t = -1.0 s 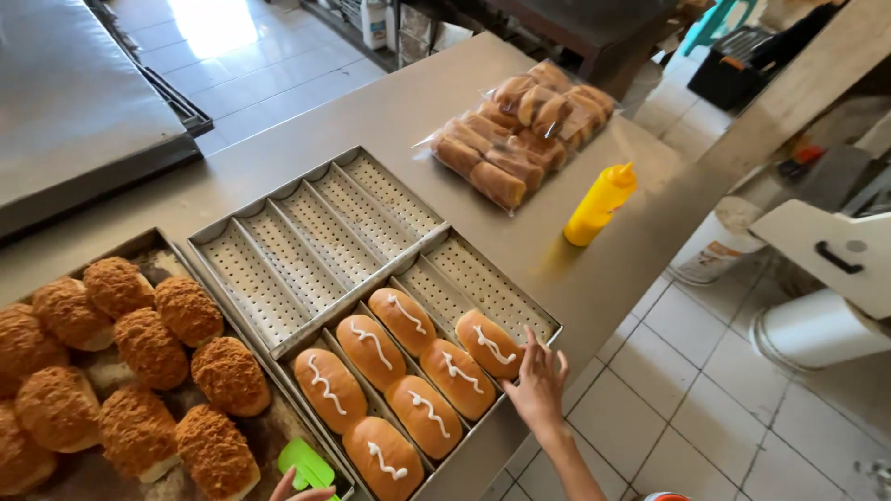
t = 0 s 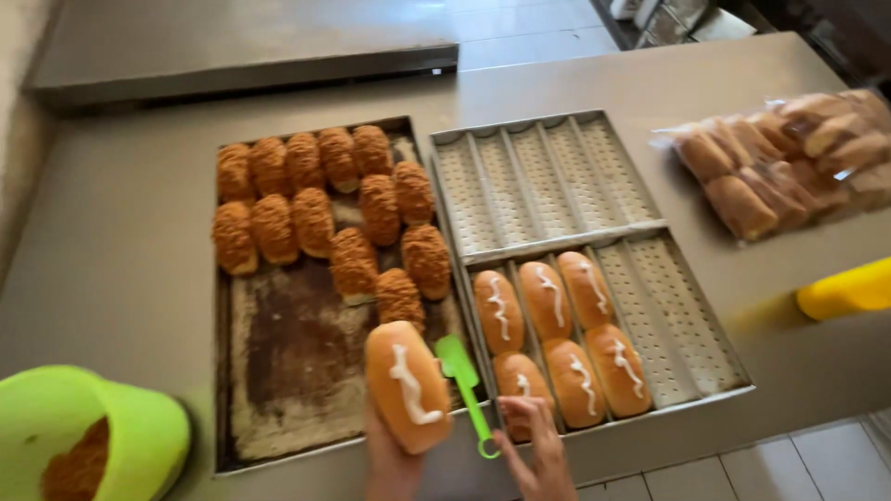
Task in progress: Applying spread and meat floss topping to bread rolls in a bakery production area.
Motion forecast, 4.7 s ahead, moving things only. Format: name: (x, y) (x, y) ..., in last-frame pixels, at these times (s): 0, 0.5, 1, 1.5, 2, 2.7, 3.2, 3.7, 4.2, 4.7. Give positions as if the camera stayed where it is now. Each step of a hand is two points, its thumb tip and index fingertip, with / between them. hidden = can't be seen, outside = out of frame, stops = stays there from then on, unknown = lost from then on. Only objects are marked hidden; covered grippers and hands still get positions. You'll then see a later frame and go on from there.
bread roll with white spread: (408, 385) (323, 405) (287, 404) (262, 407) (279, 406) (284, 389) (265, 384) (267, 400) (266, 405) (291, 377)
green plastic spatula: (466, 388) (500, 363) (338, 464) (308, 401) (334, 448) (321, 432) (301, 453) (339, 393) (330, 376) (318, 445)
left hand: (374, 386)/(412, 363) (285, 381)/(346, 375) (249, 380)/(306, 360) (228, 391)/(275, 347) (254, 380)/(303, 379) (252, 358)/(313, 355) (240, 354)/(288, 358) (258, 368)/(295, 366) (246, 369)/(305, 370) (262, 345)/(312, 352)
right hand: (494, 437)/(501, 401) (507, 398)/(521, 379) (380, 443)/(401, 459) (368, 400)/(328, 388) (367, 431)/(394, 435) (354, 425)/(344, 408) (331, 443)/(353, 446) (377, 403)/(356, 384) (367, 402)/(347, 374) (344, 427)/(371, 427)

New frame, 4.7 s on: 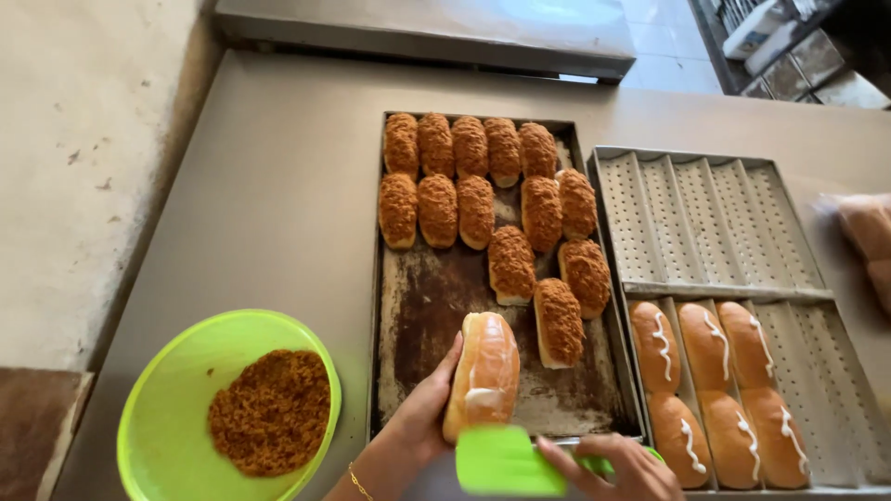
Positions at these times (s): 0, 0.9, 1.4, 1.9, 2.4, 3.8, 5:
bread roll with white spread: (483, 379) (489, 381) (498, 391) (488, 418) (481, 424) (490, 393) (494, 375)
green plastic spatula: (543, 462) (527, 432) (557, 413) (614, 410) (652, 406) (565, 400) (561, 424)
left hand: (459, 340)/(502, 357) (461, 342)/(506, 356) (478, 350)/(520, 376) (488, 397)/(512, 402) (486, 385)/(525, 406) (479, 351)/(523, 365) (463, 341)/(506, 351)
right hand: (547, 444)/(586, 453) (552, 430)/(525, 417) (573, 408)/(579, 390) (620, 399)/(627, 395) (677, 413)/(658, 394) (587, 419)/(578, 389) (582, 439)/(574, 415)

